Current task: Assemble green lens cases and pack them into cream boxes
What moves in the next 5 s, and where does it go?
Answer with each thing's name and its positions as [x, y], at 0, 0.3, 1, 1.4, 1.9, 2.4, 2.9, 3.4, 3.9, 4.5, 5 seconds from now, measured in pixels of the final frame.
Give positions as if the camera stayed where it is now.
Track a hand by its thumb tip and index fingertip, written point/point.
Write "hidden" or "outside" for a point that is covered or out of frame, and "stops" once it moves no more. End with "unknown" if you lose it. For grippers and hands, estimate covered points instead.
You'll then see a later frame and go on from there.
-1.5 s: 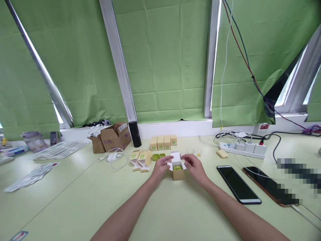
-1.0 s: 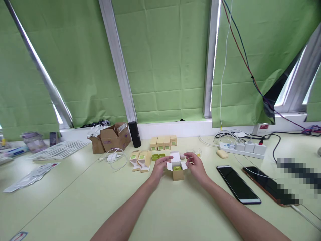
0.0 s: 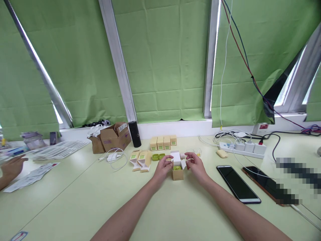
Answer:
right hand: [188, 162]/[185, 156] [187, 162]/[185, 156] [185, 161]/[185, 156] [183, 163]/[183, 156] [181, 164]/[182, 158] [180, 165]/[180, 158] [180, 165]/[180, 158] [180, 165]/[180, 158] [180, 164]/[180, 158] [181, 163]/[182, 163] [182, 166]/[181, 166]

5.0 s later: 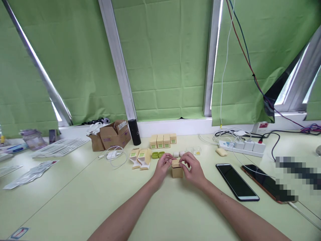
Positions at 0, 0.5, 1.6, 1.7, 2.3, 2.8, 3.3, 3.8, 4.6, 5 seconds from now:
cream cardboard box: [177, 169] [177, 170] [177, 169] [177, 169] [177, 168] [178, 167] [179, 166] [179, 165] [175, 143] hidden
left hand: [174, 160]/[172, 158] [174, 161]/[173, 159] [174, 166]/[173, 159] [174, 166]/[173, 159] [168, 160]/[168, 157] [168, 160]/[169, 157] [178, 166]/[177, 155] [178, 166]/[183, 158] [178, 147]/[180, 142] [182, 153]/[181, 145]
right hand: [181, 164]/[180, 164] [182, 166]/[179, 167] [183, 169]/[181, 171] [183, 169]/[181, 171] [185, 164]/[183, 161] [187, 163]/[185, 158] [188, 166]/[187, 166] stops

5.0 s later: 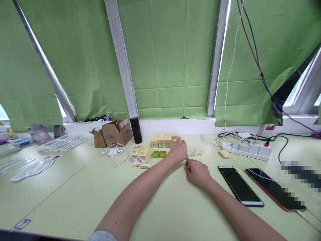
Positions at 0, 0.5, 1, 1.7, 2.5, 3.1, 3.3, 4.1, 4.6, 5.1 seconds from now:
green lens case shell: [162, 154] [162, 154] [162, 154] [162, 154] [162, 154] [162, 154] [163, 155] [172, 157] [178, 159] [178, 158]
left hand: [183, 153]/[183, 145] [185, 151]/[182, 145] [184, 151]/[181, 143] [183, 148]/[180, 141] [158, 155]/[159, 155] [159, 158]/[161, 159] [160, 158]/[161, 158] [166, 162]/[168, 166] [172, 165]/[176, 158] [173, 162]/[177, 156]
right hand: [188, 168]/[188, 167] [188, 168]/[188, 167] [188, 168]/[188, 167] [189, 168]/[188, 167] [189, 168]/[188, 168] [188, 169]/[187, 166] [187, 168]/[187, 165] [185, 165]/[183, 159] [182, 164]/[182, 154] [181, 163]/[182, 154]

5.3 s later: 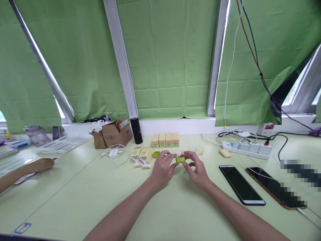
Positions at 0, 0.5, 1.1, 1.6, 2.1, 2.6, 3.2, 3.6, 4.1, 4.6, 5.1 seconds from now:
green lens case shell: [180, 159] [179, 159] [180, 159] [180, 161] [175, 160] [165, 153] [167, 152] [172, 149] [175, 158] stops
small yellow insert: hidden hidden hidden hidden hidden [172, 157] [174, 163] [175, 171] [185, 159] [188, 158] [186, 162]
left hand: [176, 163]/[178, 155] [175, 159]/[177, 161] [175, 161]/[176, 167] [176, 164]/[178, 154] [173, 164]/[177, 155] [168, 158]/[164, 149] [169, 157]/[166, 148] [174, 155]/[170, 144] [177, 164]/[174, 154] stops
right hand: [184, 163]/[184, 154] [183, 165]/[181, 153] [182, 163]/[181, 155] [183, 163]/[182, 158] [182, 163]/[180, 159] [178, 168]/[172, 161] [178, 165]/[174, 166] [181, 172]/[176, 172] [187, 159]/[185, 158] [189, 155]/[188, 160] [187, 159]/[187, 158]

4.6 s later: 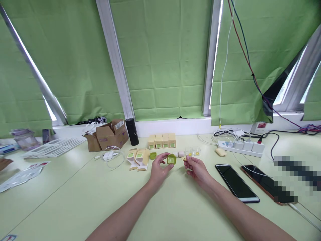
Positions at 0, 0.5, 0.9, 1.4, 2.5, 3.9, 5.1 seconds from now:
green lens case shell: [171, 159] [171, 160] [173, 161] [175, 164] [177, 167] [177, 163] [177, 164]
small yellow insert: [184, 159] [182, 162] [181, 163] [177, 164] hidden hidden [175, 165]
left hand: [173, 164]/[169, 155] [172, 166]/[170, 156] [174, 167]/[173, 157] [175, 170]/[176, 159] [177, 172]/[178, 161] [177, 169]/[175, 155] [174, 163]/[174, 167]
right hand: [185, 155]/[184, 161] [183, 160]/[183, 158] [181, 164]/[181, 162] [183, 166]/[177, 164] [182, 166]/[179, 168] [183, 169]/[179, 155] [183, 168]/[178, 158]

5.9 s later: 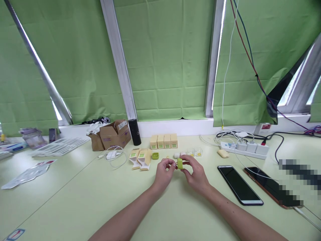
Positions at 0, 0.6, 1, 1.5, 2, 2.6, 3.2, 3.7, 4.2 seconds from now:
left hand: [176, 163]/[176, 166] [176, 163]/[176, 165] [175, 162]/[175, 166] [170, 160]/[171, 160] [177, 170]/[178, 157] [176, 168]/[177, 158] stops
right hand: [184, 168]/[180, 158] [185, 168]/[180, 157] [185, 168]/[181, 158] [186, 167]/[182, 157] [185, 169]/[179, 158] [184, 169]/[176, 163] stops

